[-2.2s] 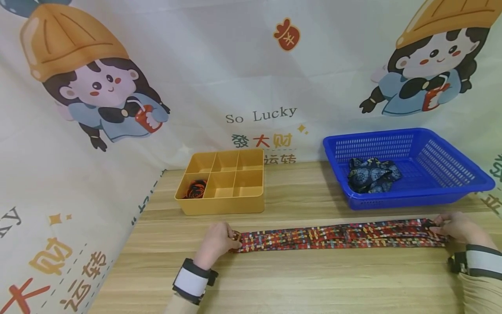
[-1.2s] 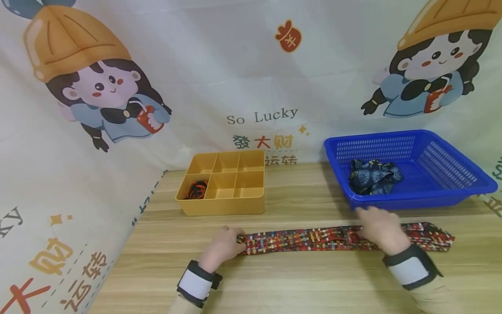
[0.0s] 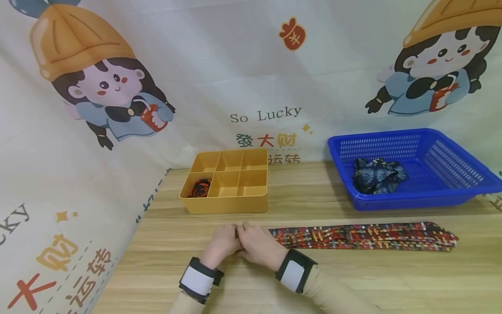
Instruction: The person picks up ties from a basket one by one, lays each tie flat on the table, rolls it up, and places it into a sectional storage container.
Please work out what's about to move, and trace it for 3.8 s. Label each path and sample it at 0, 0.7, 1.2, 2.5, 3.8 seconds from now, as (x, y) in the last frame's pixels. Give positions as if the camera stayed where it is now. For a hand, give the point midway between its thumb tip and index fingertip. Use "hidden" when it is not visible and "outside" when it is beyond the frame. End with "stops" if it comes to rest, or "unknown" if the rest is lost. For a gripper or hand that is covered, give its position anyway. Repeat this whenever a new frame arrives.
left hand: (238, 231) (242, 236) (240, 235) (246, 235) (250, 238)
right hand: (233, 236) (247, 238) (262, 231) (251, 234) (272, 227)

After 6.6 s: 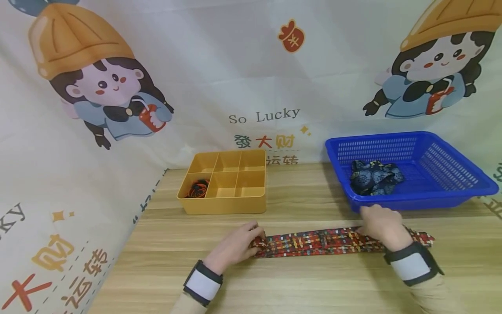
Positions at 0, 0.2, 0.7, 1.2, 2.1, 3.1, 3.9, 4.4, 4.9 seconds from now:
red multicolored patterned tie: (341, 241) (347, 239) (344, 240) (346, 240) (344, 241) (328, 244) stops
left hand: (256, 238) (257, 240) (257, 244) (260, 242) (269, 243) (263, 244) (265, 243) (273, 243) (276, 250)
right hand: (343, 223) (282, 230) (253, 232) (263, 240) (272, 244) (327, 228) (352, 230) stops

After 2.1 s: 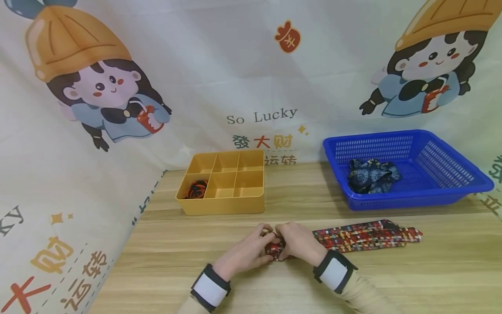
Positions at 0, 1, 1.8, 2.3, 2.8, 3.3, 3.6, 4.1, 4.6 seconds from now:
red multicolored patterned tie: (343, 239) (327, 243) (323, 244) (326, 244) (327, 243) (328, 243) (327, 243) (322, 245) (316, 245)
left hand: (268, 243) (262, 244) (264, 243) (272, 243) (276, 249) stops
right hand: (271, 244) (326, 227) (350, 229) stops

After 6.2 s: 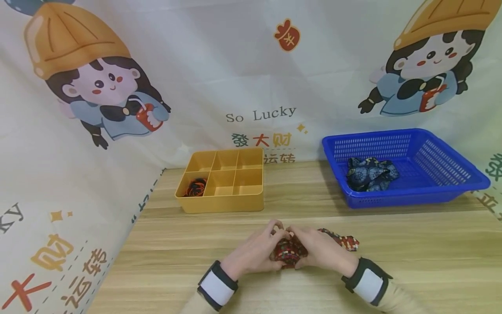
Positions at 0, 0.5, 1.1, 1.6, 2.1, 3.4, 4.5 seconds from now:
left hand: (279, 246) (280, 250) (282, 249) (280, 246) (277, 242) (272, 221) (274, 239)
right hand: (282, 246) (278, 247) (279, 245) (293, 234) (299, 228) (281, 222) (290, 216)

